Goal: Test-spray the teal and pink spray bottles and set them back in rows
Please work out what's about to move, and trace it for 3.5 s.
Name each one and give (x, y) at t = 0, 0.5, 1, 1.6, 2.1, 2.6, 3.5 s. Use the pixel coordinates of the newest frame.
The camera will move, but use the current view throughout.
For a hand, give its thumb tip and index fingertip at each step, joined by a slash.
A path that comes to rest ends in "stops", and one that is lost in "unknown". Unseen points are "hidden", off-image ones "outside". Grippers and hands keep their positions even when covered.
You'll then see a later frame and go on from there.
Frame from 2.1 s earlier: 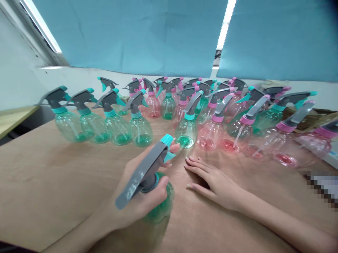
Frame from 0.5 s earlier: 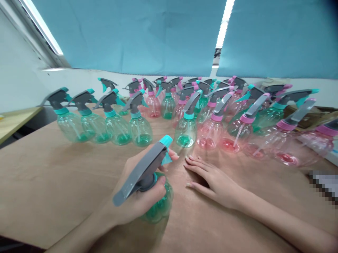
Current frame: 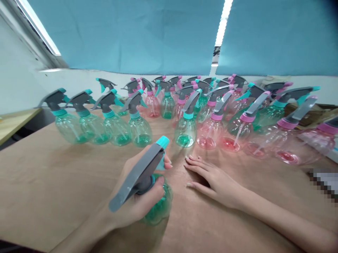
left hand: (160, 181)/(171, 166) (166, 173)/(173, 143) (166, 172)/(173, 145) (166, 171)/(172, 142) (163, 173)/(171, 144) (160, 176)/(174, 155) (164, 173)/(169, 143)

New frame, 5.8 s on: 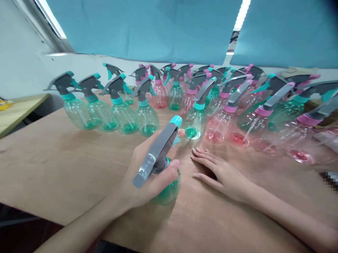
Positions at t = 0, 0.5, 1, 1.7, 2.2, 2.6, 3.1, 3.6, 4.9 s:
teal spray bottle: (163, 167) (163, 167) (162, 166) (163, 167) (163, 168) (161, 171) (163, 167) (165, 166) (169, 116)
left hand: (176, 160)/(182, 132) (178, 165)/(181, 129) (178, 160)/(181, 130) (178, 163)/(181, 128) (176, 165)/(182, 136) (172, 168)/(179, 152) (181, 160)/(181, 139) (189, 169)/(173, 118) (149, 167)/(145, 144)
right hand: (197, 176)/(192, 158) (196, 175)/(192, 158) (196, 176)/(191, 158) (196, 176)/(190, 158) (196, 176)/(190, 158) (198, 176)/(190, 159) (196, 186)/(189, 161) (152, 193)/(159, 169) (165, 123)/(172, 108)

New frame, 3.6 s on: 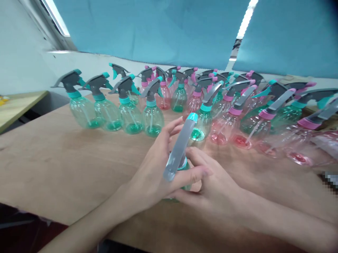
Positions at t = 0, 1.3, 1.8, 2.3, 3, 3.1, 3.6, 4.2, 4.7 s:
teal spray bottle: (178, 164) (177, 117) (177, 115) (177, 112) stops
teal spray bottle: (203, 116) (203, 116) (203, 116) (203, 116) (200, 115) (202, 119) (207, 160) (209, 170) (202, 168)
left hand: (203, 166)/(187, 117) (158, 166)/(154, 143) (159, 168)/(155, 145) (163, 170)/(159, 148) (188, 172)/(182, 149) (192, 165)/(186, 146) (220, 165)/(205, 130) (226, 161)/(227, 138) (208, 163)/(219, 137)
right hand: (166, 191)/(171, 167) (172, 123)/(179, 108) (172, 121)/(179, 104) (201, 124)/(205, 117) (194, 121)/(203, 115) (195, 126)/(204, 118) (197, 177)/(205, 152) (197, 219)/(196, 164) (203, 184)/(198, 160)

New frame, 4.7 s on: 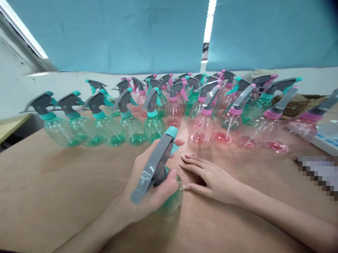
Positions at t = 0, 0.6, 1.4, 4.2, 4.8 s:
teal spray bottle: (165, 177) (156, 179) (155, 176) (152, 171) (156, 173)
left hand: (172, 171)/(182, 143) (166, 175)/(177, 154) (169, 175)/(176, 143) (167, 166)/(172, 141) (167, 166)/(173, 141)
right hand: (185, 190)/(180, 165) (186, 183)/(181, 165) stops

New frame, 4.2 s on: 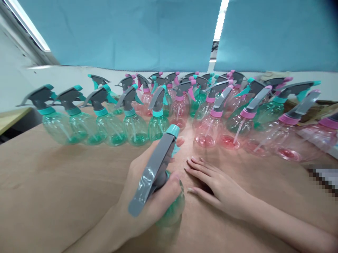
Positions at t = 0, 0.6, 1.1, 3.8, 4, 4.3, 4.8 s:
left hand: (176, 173)/(182, 144) (177, 172)/(184, 145) (177, 173)/(183, 145) (176, 176)/(186, 144) (176, 177)/(190, 152) (175, 178)/(184, 167) (178, 178)/(185, 171)

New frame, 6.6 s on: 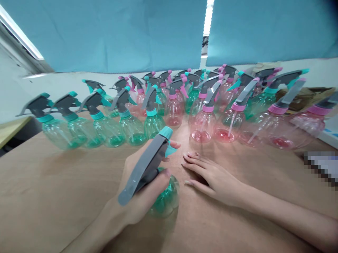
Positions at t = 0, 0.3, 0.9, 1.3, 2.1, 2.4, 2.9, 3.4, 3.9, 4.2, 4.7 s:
teal spray bottle: (158, 178) (158, 178) (159, 172) (161, 173) (172, 168) (177, 143) (178, 124) (178, 120) stops
left hand: (167, 170)/(177, 145) (170, 169)/(174, 155) (171, 159)/(178, 139) (172, 156)/(183, 134) (186, 163)/(172, 121) (161, 183)/(153, 150) (161, 198)/(165, 174) (163, 196)/(172, 178) (161, 187)/(168, 171) (167, 185)/(174, 169) (172, 186)/(177, 171)
right hand: (188, 184)/(180, 165) (187, 184)/(181, 165) (187, 183)/(181, 164) (183, 203)/(175, 166) (162, 192)/(168, 166) (169, 157)/(177, 138) (171, 134)/(180, 118) (171, 129)/(179, 110) (202, 126)/(203, 122) (207, 121)/(214, 109) (199, 115)/(205, 116)

